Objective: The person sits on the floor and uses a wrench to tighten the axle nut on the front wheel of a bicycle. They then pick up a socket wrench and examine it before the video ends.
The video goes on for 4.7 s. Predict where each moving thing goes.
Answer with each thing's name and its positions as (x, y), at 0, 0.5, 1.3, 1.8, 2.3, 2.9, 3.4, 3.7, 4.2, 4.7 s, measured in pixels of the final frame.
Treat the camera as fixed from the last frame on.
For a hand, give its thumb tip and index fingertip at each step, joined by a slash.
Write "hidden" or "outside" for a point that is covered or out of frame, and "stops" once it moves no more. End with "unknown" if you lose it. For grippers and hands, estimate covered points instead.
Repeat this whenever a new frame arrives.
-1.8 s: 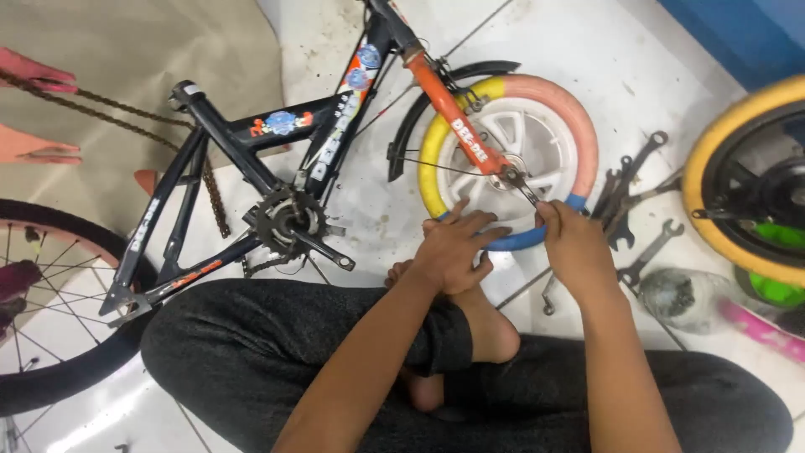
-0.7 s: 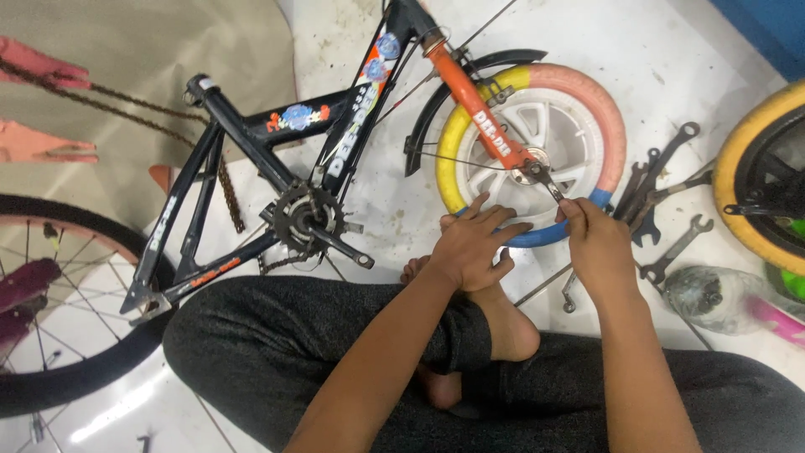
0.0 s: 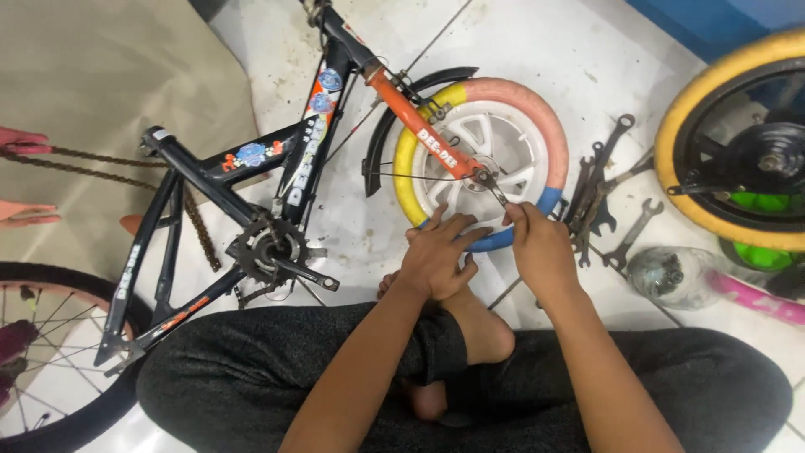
metal combination wrench: (526, 230) (554, 204) (532, 226) (550, 208) (508, 238) (513, 235) (543, 222) (517, 235) (544, 218) (520, 235)
right hand: (516, 207)/(507, 231) (526, 189)/(524, 191) (519, 207)/(518, 216) (531, 190)/(526, 200) (499, 211)/(491, 226) (510, 211)/(498, 232) (524, 202)/(522, 217) (510, 207)/(500, 227) (531, 198)/(521, 214) (512, 213)/(505, 230)

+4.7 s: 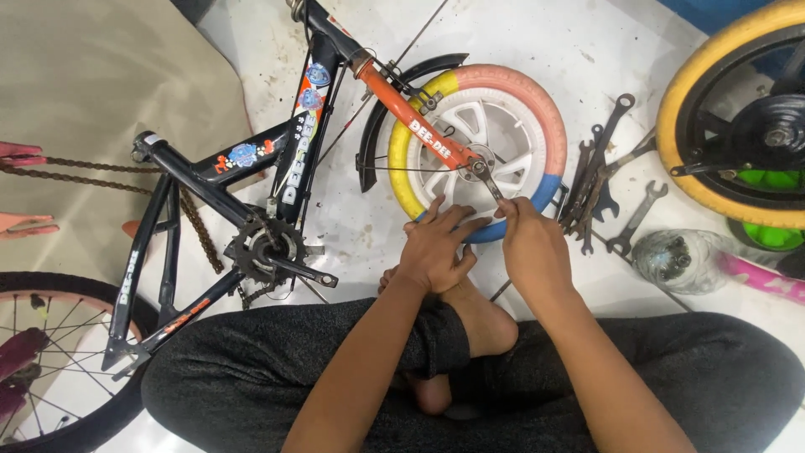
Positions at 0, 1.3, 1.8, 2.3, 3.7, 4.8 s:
metal combination wrench: (518, 224) (547, 194) (521, 219) (546, 203) (535, 208) (539, 214)
right hand: (509, 202)/(503, 220) (522, 174)/(523, 190) (502, 194)/(500, 220) (517, 188)/(523, 193) (508, 185)/(512, 201) (512, 192)/(516, 210)

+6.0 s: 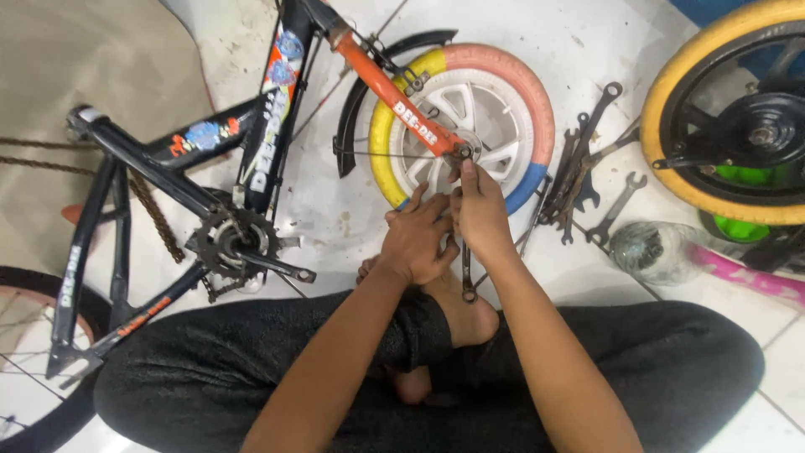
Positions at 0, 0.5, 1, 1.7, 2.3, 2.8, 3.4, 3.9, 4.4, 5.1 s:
metal combination wrench: (465, 224) (525, 194) (495, 213) (530, 200) (491, 219) (542, 219) (503, 209) (529, 202) (499, 213) (517, 210)
left hand: (457, 241)/(452, 227) (453, 240)/(468, 213) (454, 239)/(464, 215) (452, 243)/(468, 213) (455, 241)/(463, 217) (453, 237)/(470, 210) (456, 238)/(470, 214) (455, 236)/(473, 210) (456, 236)/(467, 215) (454, 237)/(473, 210)
right hand: (471, 164)/(446, 188) (489, 154)/(483, 163) (472, 159)/(470, 170) (494, 159)/(495, 159) (469, 164)/(469, 167) (520, 181)/(515, 174) (472, 163)/(474, 164) (494, 169)/(494, 161) (470, 159)/(475, 157) (480, 172)/(485, 162)

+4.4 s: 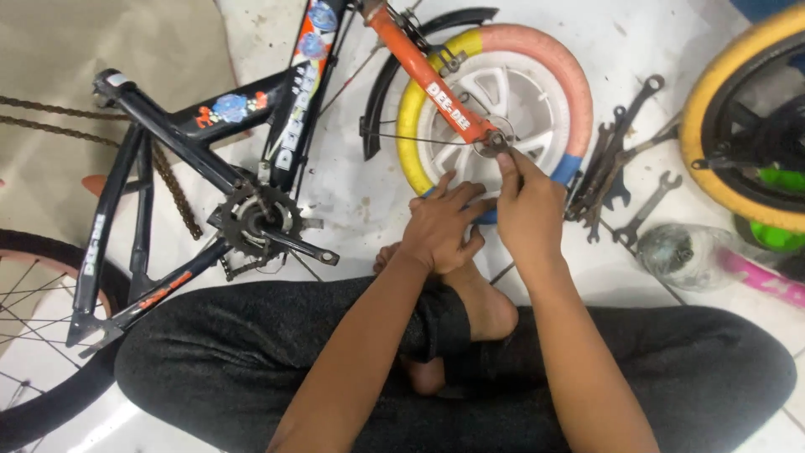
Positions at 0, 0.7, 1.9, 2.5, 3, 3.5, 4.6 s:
metal combination wrench: (530, 206) (550, 204) (530, 206) (583, 160) (504, 224) (485, 217) (518, 214)
left hand: (481, 228)/(494, 207) (479, 229)/(501, 202) (479, 227)/(496, 204) (478, 234)/(496, 206) (480, 231)/(487, 209) (482, 236)/(475, 218) (478, 230)/(488, 208)
right hand: (505, 148)/(508, 147) (515, 162)/(519, 152) (503, 150)/(507, 156) (525, 147)/(517, 138) (495, 171)/(509, 152) (488, 153)/(498, 139) (498, 167)/(508, 144)

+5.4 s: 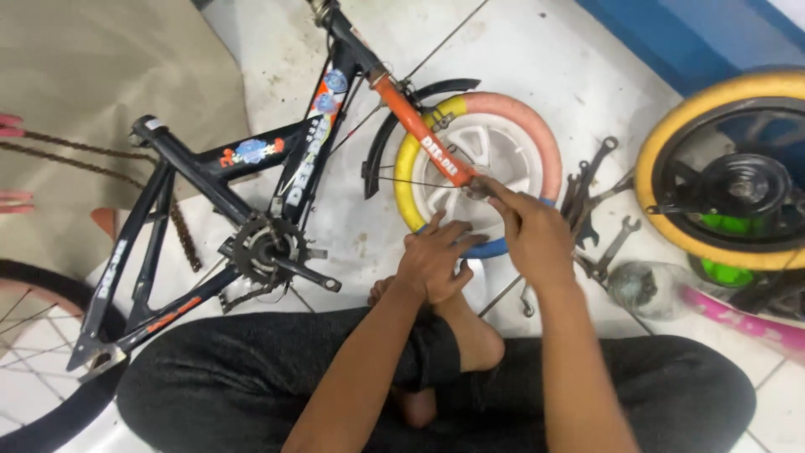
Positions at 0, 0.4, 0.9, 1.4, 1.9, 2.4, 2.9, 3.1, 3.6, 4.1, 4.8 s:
metal combination wrench: (538, 229) (510, 238) (558, 187) (513, 245) (512, 239) (534, 223) (522, 242) (506, 240) (546, 224) (508, 243) (533, 222)

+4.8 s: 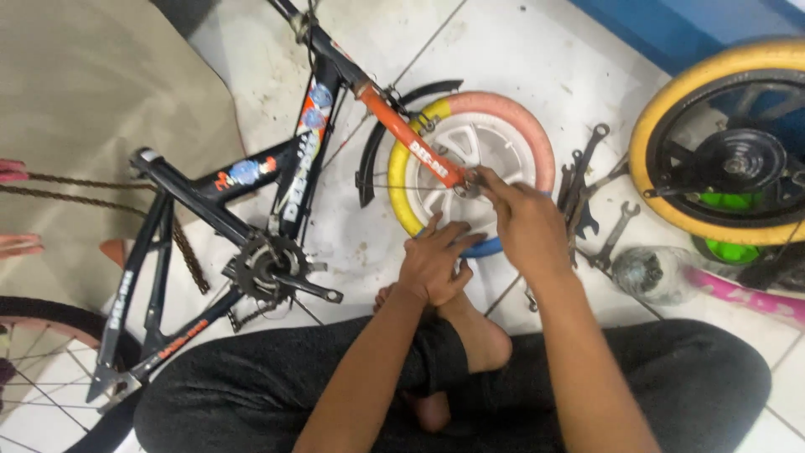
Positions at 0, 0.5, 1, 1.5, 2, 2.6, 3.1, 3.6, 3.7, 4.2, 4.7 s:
metal combination wrench: (528, 220) (520, 235) (527, 239) (529, 224) (522, 249) (526, 225) (509, 240) (529, 219) (544, 196) (514, 229) (546, 194)
right hand: (492, 194)/(484, 173) (478, 201)/(478, 180) (489, 207)/(486, 185) (484, 200)/(478, 182) (499, 212)/(501, 193) (485, 200)/(478, 180) (481, 212)/(480, 190) (495, 196)/(476, 182) (501, 192)/(482, 187) (489, 206)/(477, 184) (505, 194)/(474, 192)

